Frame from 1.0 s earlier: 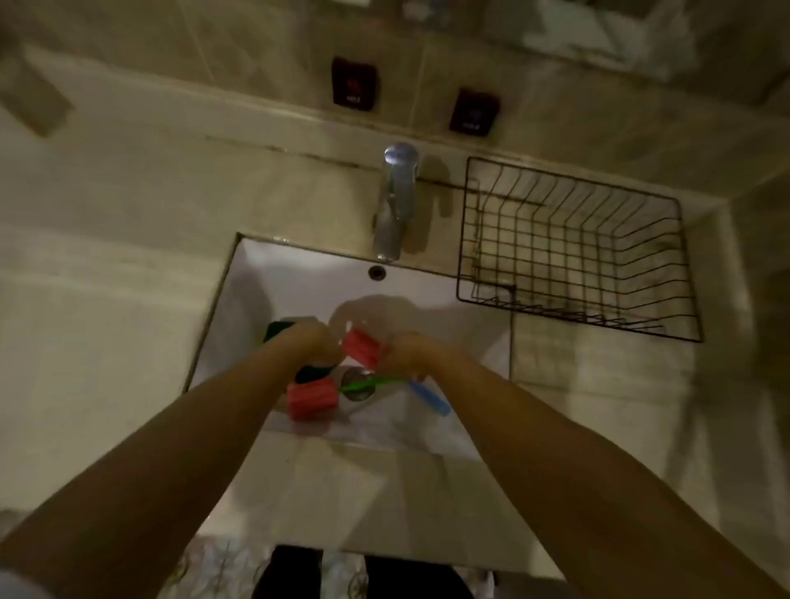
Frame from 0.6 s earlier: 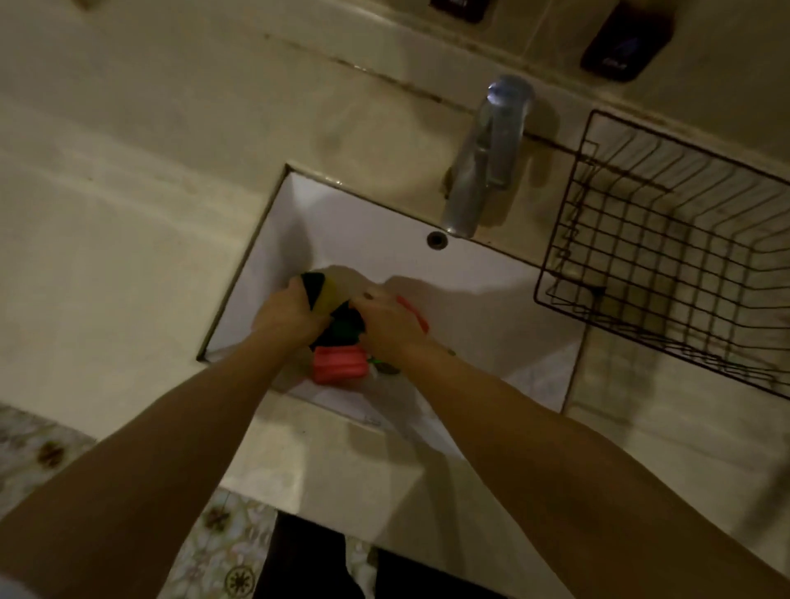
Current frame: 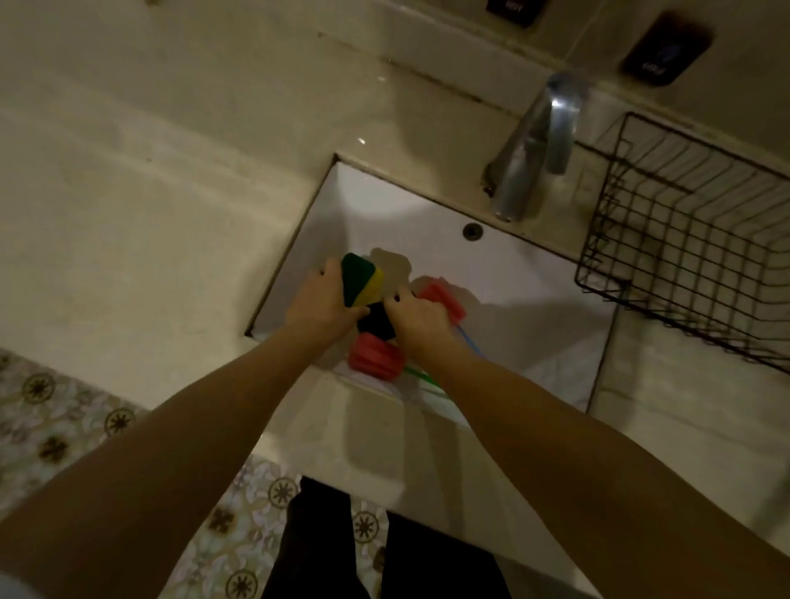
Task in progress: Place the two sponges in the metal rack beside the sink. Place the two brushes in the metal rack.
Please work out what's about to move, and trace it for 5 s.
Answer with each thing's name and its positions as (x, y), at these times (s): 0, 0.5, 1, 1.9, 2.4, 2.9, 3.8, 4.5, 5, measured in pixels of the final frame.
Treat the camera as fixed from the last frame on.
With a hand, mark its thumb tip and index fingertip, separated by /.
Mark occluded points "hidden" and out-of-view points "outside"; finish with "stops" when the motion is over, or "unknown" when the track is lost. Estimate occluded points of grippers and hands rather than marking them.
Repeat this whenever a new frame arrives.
green and yellow sponge: (360, 279) (411, 293) (639, 295) (680, 206) (676, 200) (656, 213) stops
green and yellow sponge: (377, 321) (452, 349) (696, 366) (727, 266) (726, 246) (666, 195) (643, 194) (662, 194) (662, 194)
left hand: (370, 310)/(340, 276) (393, 319)/(395, 263) (570, 305)/(647, 244) (627, 239)/(671, 189) (630, 231)/(660, 192) (613, 204)/(593, 149) (603, 216)/(593, 165) (489, 307)/(474, 320) (443, 361)/(441, 356)
right hand: (401, 330)/(395, 306) (457, 379)/(485, 331) (689, 404)/(729, 348) (719, 292)/(749, 258) (723, 273)/(749, 235) (673, 223)/(697, 166) (653, 231)/(678, 166) (592, 283)/(591, 282) (499, 371)/(503, 386)

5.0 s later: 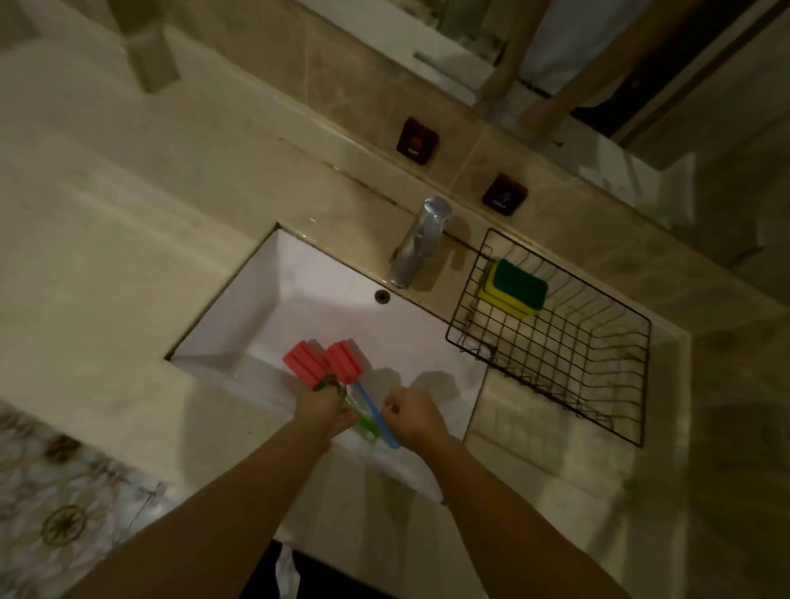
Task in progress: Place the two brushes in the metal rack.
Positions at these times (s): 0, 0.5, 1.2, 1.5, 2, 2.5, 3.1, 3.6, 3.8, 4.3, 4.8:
red sponge brush with blue handle: (360, 390) (359, 388) (385, 381) (412, 385) (456, 345) (543, 329) (528, 326) (541, 328) stops
red sponge brush with green handle: (336, 392) (335, 391) (361, 387) (382, 395) (423, 378) (487, 368) (493, 374) (496, 372) (502, 373) (547, 350) (511, 346)
left hand: (344, 398)/(343, 392) (357, 398)/(352, 395) (382, 408)/(379, 397) (404, 418)/(404, 409) (446, 390)/(446, 389) (509, 378)/(514, 384) (516, 385)/(519, 391) (518, 381)/(525, 392) (519, 386)/(530, 387) (504, 374)/(508, 381) (495, 364)/(501, 376)
right hand: (390, 410)/(391, 421) (362, 400)/(361, 401) (392, 399)/(386, 399) (417, 399)/(413, 397) (459, 358)/(451, 352) (549, 342)/(542, 333) (541, 333)/(528, 328) (523, 325)/(518, 324) (504, 377)/(500, 375) (545, 356)/(542, 350) (519, 350)/(513, 351)

